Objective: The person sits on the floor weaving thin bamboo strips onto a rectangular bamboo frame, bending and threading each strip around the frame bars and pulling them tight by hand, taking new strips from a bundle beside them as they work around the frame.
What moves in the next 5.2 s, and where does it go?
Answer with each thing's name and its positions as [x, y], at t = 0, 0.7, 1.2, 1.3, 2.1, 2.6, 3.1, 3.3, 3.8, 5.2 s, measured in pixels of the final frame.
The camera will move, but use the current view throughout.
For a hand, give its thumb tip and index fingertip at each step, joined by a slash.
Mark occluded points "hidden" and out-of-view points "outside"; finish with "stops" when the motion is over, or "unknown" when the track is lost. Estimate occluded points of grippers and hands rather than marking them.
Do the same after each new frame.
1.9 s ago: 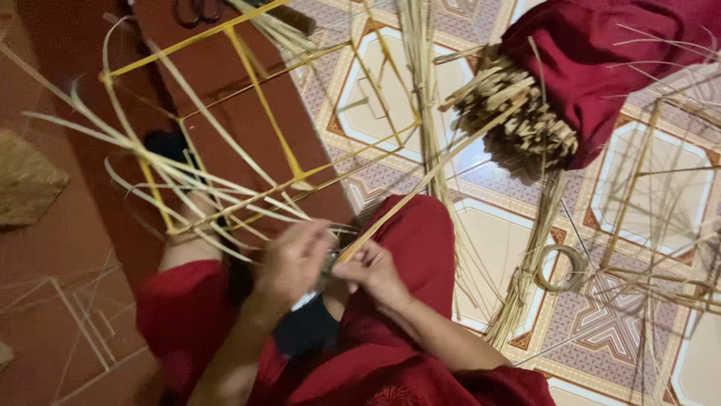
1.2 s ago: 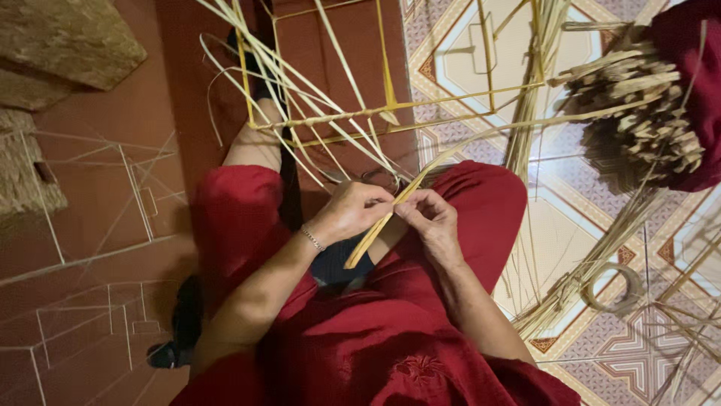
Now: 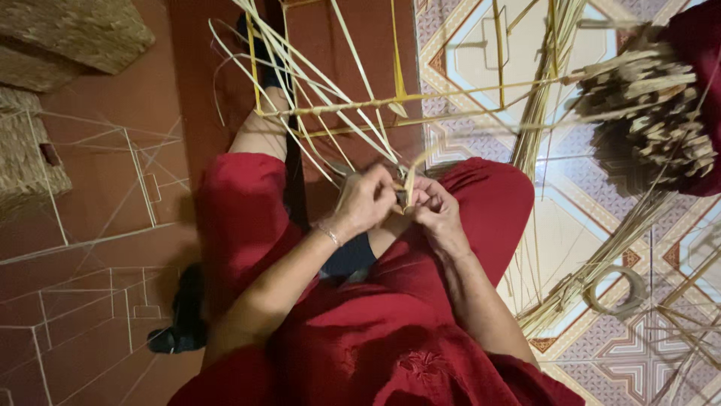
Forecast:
flat tan fibre strip: [434, 147] [472, 164] [431, 183] [423, 185] [379, 201] [349, 178] [351, 226] [349, 214] [475, 208] [373, 275]
short fibre offcut: hidden hidden hidden hidden hidden hidden hidden hidden [158, 218] [167, 190]
left hand: [386, 186]/[384, 185] [370, 224]/[369, 225] [263, 259]/[271, 255] [256, 260]/[264, 257] [200, 254]/[208, 252] [258, 238]/[273, 229] [310, 214]/[318, 218] [233, 194]/[245, 193] [211, 209]/[203, 219] [388, 227]/[396, 231]
right hand: [409, 208]/[407, 181] [423, 196]/[424, 184] [453, 172]/[452, 164] [456, 171]/[454, 161] [559, 150]/[564, 136] [403, 257]/[406, 239] [393, 204]/[380, 209] [445, 183]/[431, 191] [490, 178]/[467, 155] [439, 232]/[427, 211]

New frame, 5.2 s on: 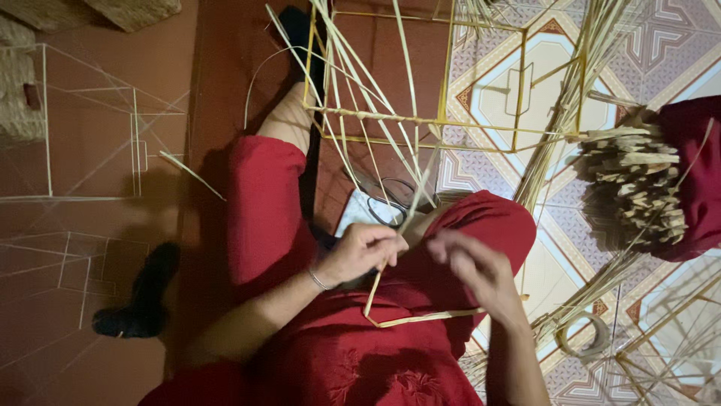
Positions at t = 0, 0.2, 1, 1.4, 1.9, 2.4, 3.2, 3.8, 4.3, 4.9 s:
flat tan fibre strip: [375, 288] [384, 293] [398, 252] [383, 242] [383, 240] [393, 228] [480, 137] [457, 138] [546, 131] [486, 202]
left hand: [398, 244]/[403, 249] [412, 265]/[412, 270] [411, 120]/[415, 112] [406, 120]/[412, 99] [417, 134]/[420, 133] [421, 132]/[422, 132] [418, 133]/[434, 135] [408, 133]/[416, 136] [425, 126]/[432, 129] [412, 130]/[421, 135]
right hand: [452, 257]/[440, 236] [443, 203]/[429, 193] [427, 171]/[420, 181] [420, 156]/[411, 154] [421, 158]/[418, 163] [437, 156]/[445, 160] [473, 135]/[487, 123] [511, 59]/[508, 59] [435, 167]/[439, 145] [420, 234]/[424, 235]

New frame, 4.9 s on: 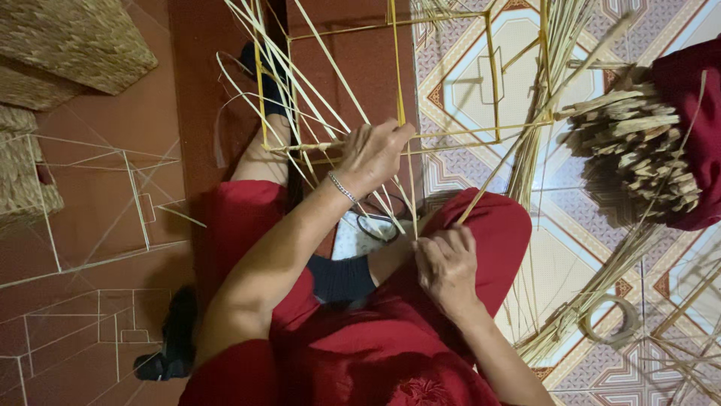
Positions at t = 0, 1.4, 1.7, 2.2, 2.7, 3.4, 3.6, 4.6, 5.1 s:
flat tan fibre strip: [479, 197] [497, 17] [468, 80] [432, 137] [440, 224] [474, 148] [481, 130] [455, 131] [511, 62]
left hand: [392, 136]/[402, 139] [405, 145]/[406, 135] [404, 151]/[410, 148] [394, 151]/[405, 149] [401, 147]/[401, 125] [396, 150]/[411, 146] [397, 151]/[408, 150] [399, 146]/[407, 125] [403, 153]/[417, 136]

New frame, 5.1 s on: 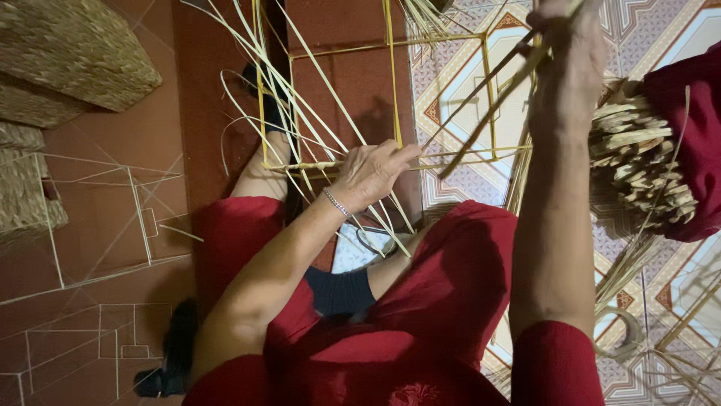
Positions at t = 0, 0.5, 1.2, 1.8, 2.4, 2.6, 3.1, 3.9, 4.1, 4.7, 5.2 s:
flat tan fibre strip: [507, 79] [448, 115] [418, 139] [413, 160] [438, 206] [467, 152] [415, 96] [415, 167] [422, 178] stops
left hand: [404, 167]/[417, 151] [399, 161]/[418, 154] [401, 155]/[404, 132] [390, 153]/[397, 139] [402, 152]/[415, 134] [401, 153]/[409, 138] [403, 165]/[410, 161] [403, 153]/[415, 144] [406, 151]/[411, 151] stops
right hand: [585, 9]/[540, 17] [455, 155]/[457, 157] [416, 166]/[420, 151] [414, 176]/[417, 176] [461, 207]/[450, 219] [545, 169]/[514, 162] unknown

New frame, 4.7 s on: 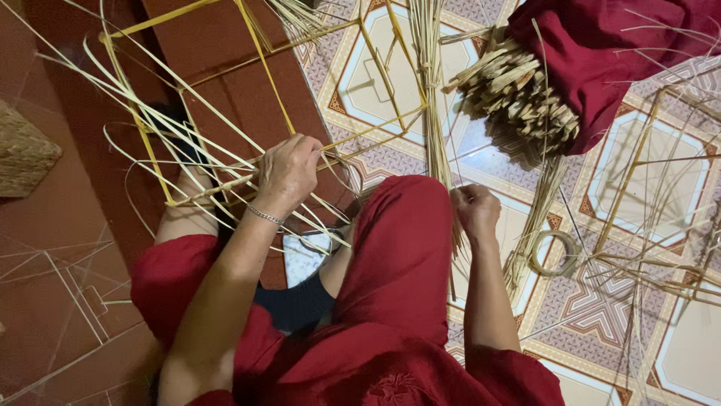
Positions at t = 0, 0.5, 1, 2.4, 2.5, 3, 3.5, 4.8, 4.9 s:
flat tan fibre strip: [336, 167] [337, 167] [339, 167] [265, 154] stops
yellow rectangular basket frame: [270, 90] [271, 87] [271, 89] [243, 64] stops
long thin pale bamboo strip: [456, 169] [457, 168] [473, 281] [159, 251] [149, 254] [222, 228] [91, 270] [135, 250] [138, 249]
left hand: [318, 151]/[316, 149] [319, 149]/[318, 147] [321, 149]/[319, 146] [194, 230]/[208, 218] [195, 229]/[210, 217] [216, 227]/[234, 213] [120, 247]/[151, 232] [104, 260]/[127, 247] [117, 263]/[153, 262]
right hand: [455, 189]/[457, 188] [462, 186]/[460, 189] [475, 306]/[475, 299] [348, 162]/[335, 163] [332, 167]/[321, 165] [266, 209]/[261, 215] [356, 153]/[370, 164] [360, 137]/[360, 134] [350, 140]/[348, 139]

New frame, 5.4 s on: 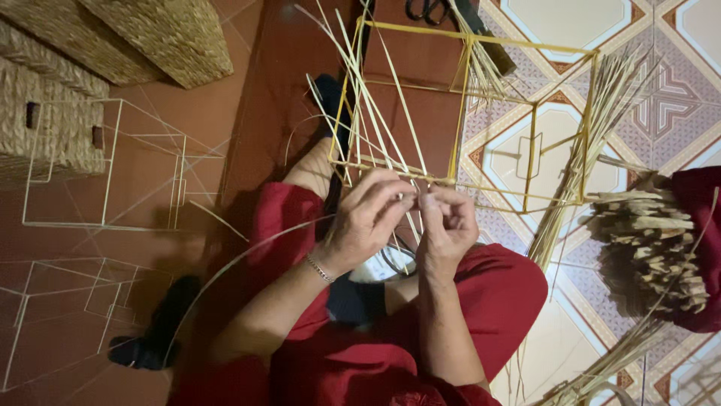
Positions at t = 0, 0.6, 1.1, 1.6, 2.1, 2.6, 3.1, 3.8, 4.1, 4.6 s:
long thin pale bamboo strip: [282, 233] [299, 227] [297, 228] [297, 228] [278, 235] [256, 243] [307, 234] [270, 287] [263, 293] [273, 250]
left hand: [408, 203]/[407, 192] [421, 216]/[418, 210] [420, 218]/[425, 208] [423, 224]/[429, 216] [423, 225]/[430, 216] [406, 210]/[410, 208] [399, 243]/[400, 242] outside [370, 385]/[364, 375] [369, 246]/[371, 245]
right hand: [429, 198]/[435, 194] [434, 222]/[435, 221] [434, 224]/[435, 222] [433, 225]/[432, 224] [434, 225]/[429, 225] [433, 218]/[427, 220] [438, 240]/[432, 233] outside [510, 388]/[498, 377] [536, 147]/[531, 151]

